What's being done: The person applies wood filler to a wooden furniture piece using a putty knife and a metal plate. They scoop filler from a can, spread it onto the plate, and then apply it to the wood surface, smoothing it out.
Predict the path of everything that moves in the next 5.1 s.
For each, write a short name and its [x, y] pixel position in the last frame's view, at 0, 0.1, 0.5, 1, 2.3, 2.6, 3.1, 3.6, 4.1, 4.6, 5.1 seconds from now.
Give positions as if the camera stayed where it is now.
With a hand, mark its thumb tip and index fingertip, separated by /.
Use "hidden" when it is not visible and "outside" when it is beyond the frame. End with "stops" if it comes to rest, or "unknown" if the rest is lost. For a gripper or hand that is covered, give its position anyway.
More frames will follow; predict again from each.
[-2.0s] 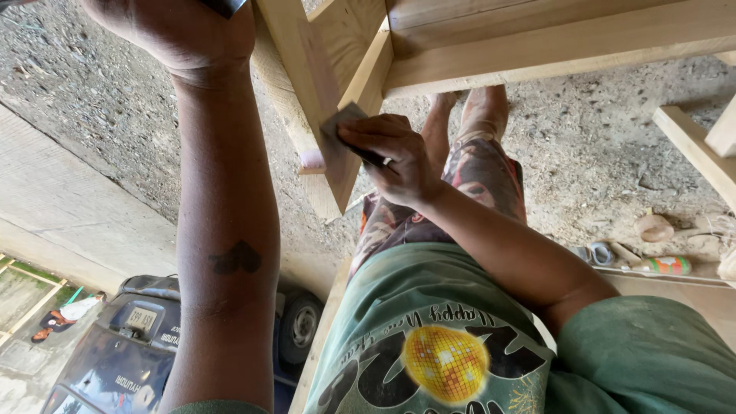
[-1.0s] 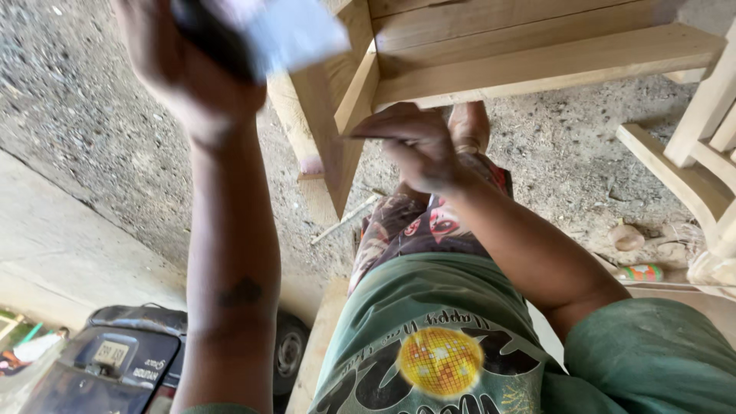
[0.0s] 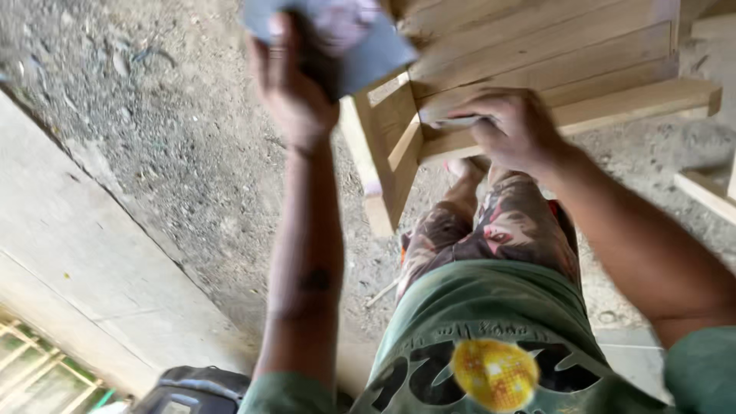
large metal plate with pink filler: [333, 32] [322, 15] outside [285, 2] [355, 31] [355, 97] [321, 154] outside [292, 39] [296, 34] [301, 47]
small metal putty scraper: [451, 120] [449, 121] [407, 105] [409, 89] [463, 48] [456, 121] [406, 188] [410, 32] [376, 20] [389, 36] [380, 51]
left hand: [284, 26]/[295, 4] [273, 5]/outside [286, 13]/outside [280, 20]/outside [309, 27]/[313, 18] [318, 122]/[320, 97] [277, 149]/[288, 124] [269, 12]/outside [270, 54]/[280, 28] [268, 49]/[278, 23] [271, 59]/[280, 36]
right hand: [474, 123]/[452, 118] [457, 115]/[444, 108] [408, 103]/[407, 99] [410, 96]/[404, 89] [461, 67]/[451, 42] [464, 129]/[432, 109] [414, 218]/[379, 218] [409, 29]/[392, 23] [392, 28]/[375, 14] [392, 35]/[372, 26] [386, 64]/[371, 45]

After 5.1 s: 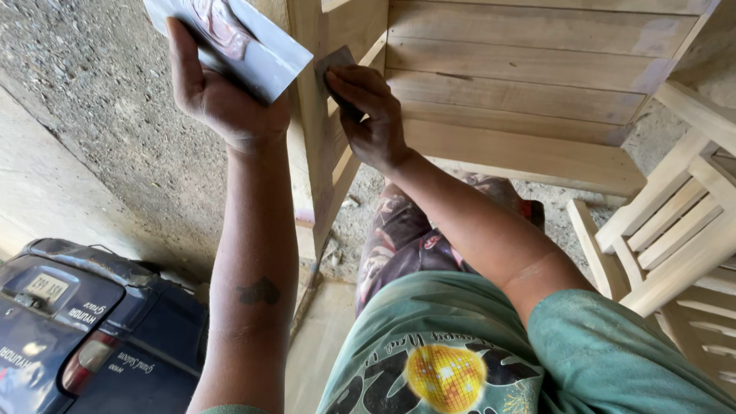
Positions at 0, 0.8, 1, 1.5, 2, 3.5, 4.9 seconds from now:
large metal plate with pink filler: [227, 30] [229, 25] [229, 25] [230, 20] [242, 31] outside outside
small metal putty scraper: [340, 78] [338, 130] [377, 65] [348, 125] [350, 101] [592, 312] outside
left hand: [173, 43]/[194, 1] [170, 38]/outside [169, 36]/outside [170, 27]/outside [180, 31]/outside outside/[450, 385] outside
right hand: [344, 93]/[329, 73] [343, 138]/[327, 126] [380, 80]/[360, 58] [355, 118]/[339, 100] [352, 87]/[336, 60] [619, 297]/[615, 233] outside

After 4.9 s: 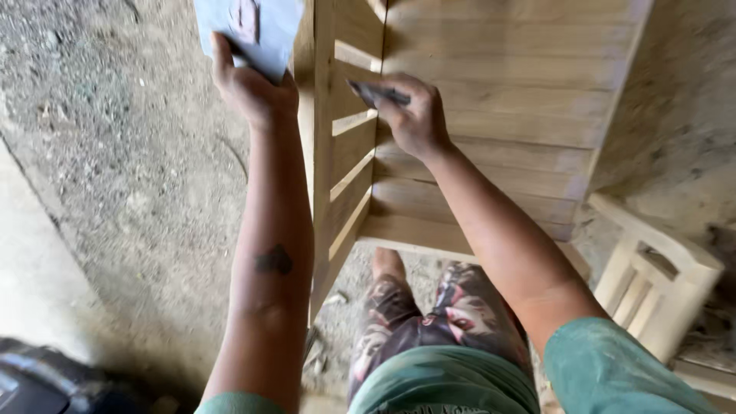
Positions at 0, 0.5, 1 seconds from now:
small metal putty scraper: [374, 93] [335, 64] [344, 118]
right hand: [378, 97]/[368, 88] [349, 76]/[342, 63] [347, 129]/[339, 115]

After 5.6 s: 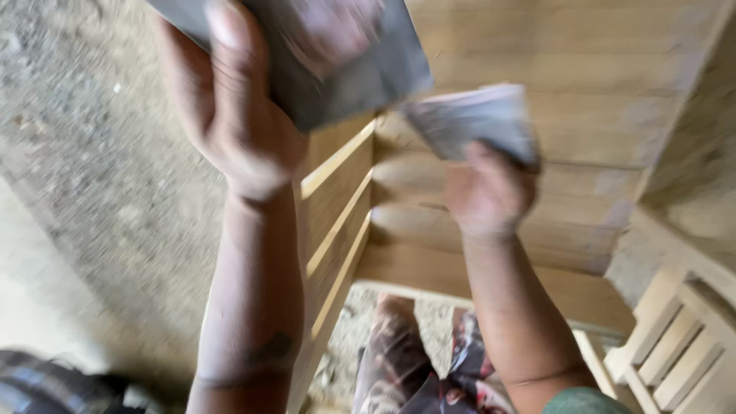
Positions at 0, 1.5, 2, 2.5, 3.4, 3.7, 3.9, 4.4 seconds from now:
large metal plate with pink filler: [316, 34] outside outside outside outside outside outside outside
small metal putty scraper: [474, 122] [433, 61] outside outside outside [325, 35] [356, 8] [353, 16]
left hand: outside outside [69, 1]/outside [94, 4]/outside outside outside outside outside
right hand: [474, 136]/[479, 84] [445, 63]/[416, 53] outside [337, 13]/outside outside [336, 58]/[312, 27] [373, 37]/outside [368, 36]/outside

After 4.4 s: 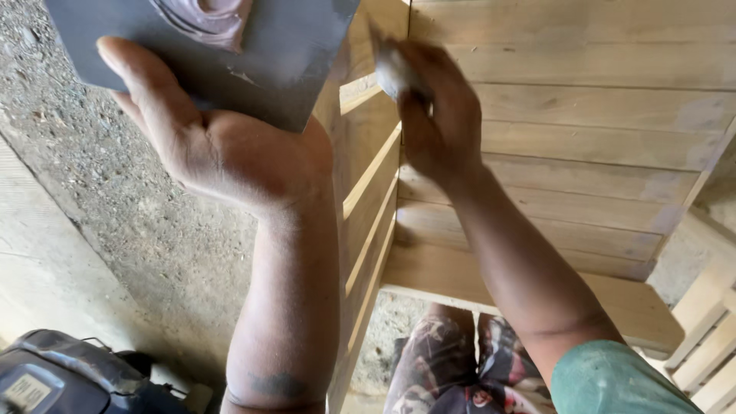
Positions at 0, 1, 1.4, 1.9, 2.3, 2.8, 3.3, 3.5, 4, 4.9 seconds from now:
large metal plate with pink filler: [213, 34] [389, 62] [551, 128] [500, 95] [413, 57] outside outside outside outside [199, 11]
small metal putty scraper: [391, 67] [582, 113] [665, 101] outside [593, 159] [396, 28] [402, 35] [372, 36] [365, 75] [381, 32]
left hand: [148, 75]/[87, 21] [297, 62]/[319, 4] [462, 71]/outside [434, 66]/[475, 13] [289, 31]/outside [102, 52]/outside [91, 47]/outside [103, 46]/outside [104, 59]/outside [114, 66]/[111, 6]
right hand: [405, 85]/[376, 39] [599, 110]/[569, 89] outside outside/[722, 153] [611, 188]/[561, 187] [406, 40]/[394, 13] [409, 57]/[382, 13] [387, 53]/outside [401, 94]/[373, 60] [393, 30]/[362, 10]

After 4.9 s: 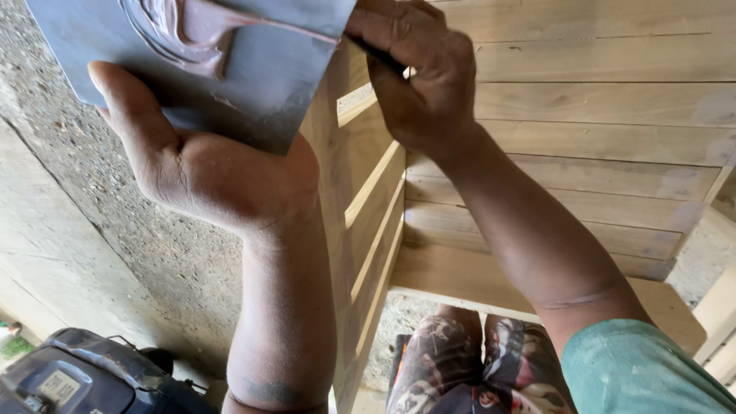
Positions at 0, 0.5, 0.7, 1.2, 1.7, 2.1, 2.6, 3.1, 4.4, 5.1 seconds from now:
large metal plate with pink filler: [195, 44] [191, 49] [185, 45] [204, 40] [178, 39] [246, 51] [362, 91] [508, 196] outside outside
small metal putty scraper: [377, 54] [366, 68] [393, 63] [367, 69] [366, 58] hidden hidden hidden [526, 193] outside
left hand: [114, 103]/[111, 44] [131, 100]/[79, 52] [118, 96]/[88, 40] [119, 100]/[127, 40] [111, 101]/[98, 42] [140, 81]/[125, 14] [249, 87]/[183, 39] [395, 146]/[397, 84] outside outside
right hand: [389, 51]/[357, 34] [364, 109]/[357, 112] [394, 79]/[383, 91] [371, 72]/[348, 25] [382, 74]/[344, 30] [463, 128]/[466, 111] [532, 132]/[509, 110] [526, 141]/[530, 103] [525, 181]/[510, 185] outside

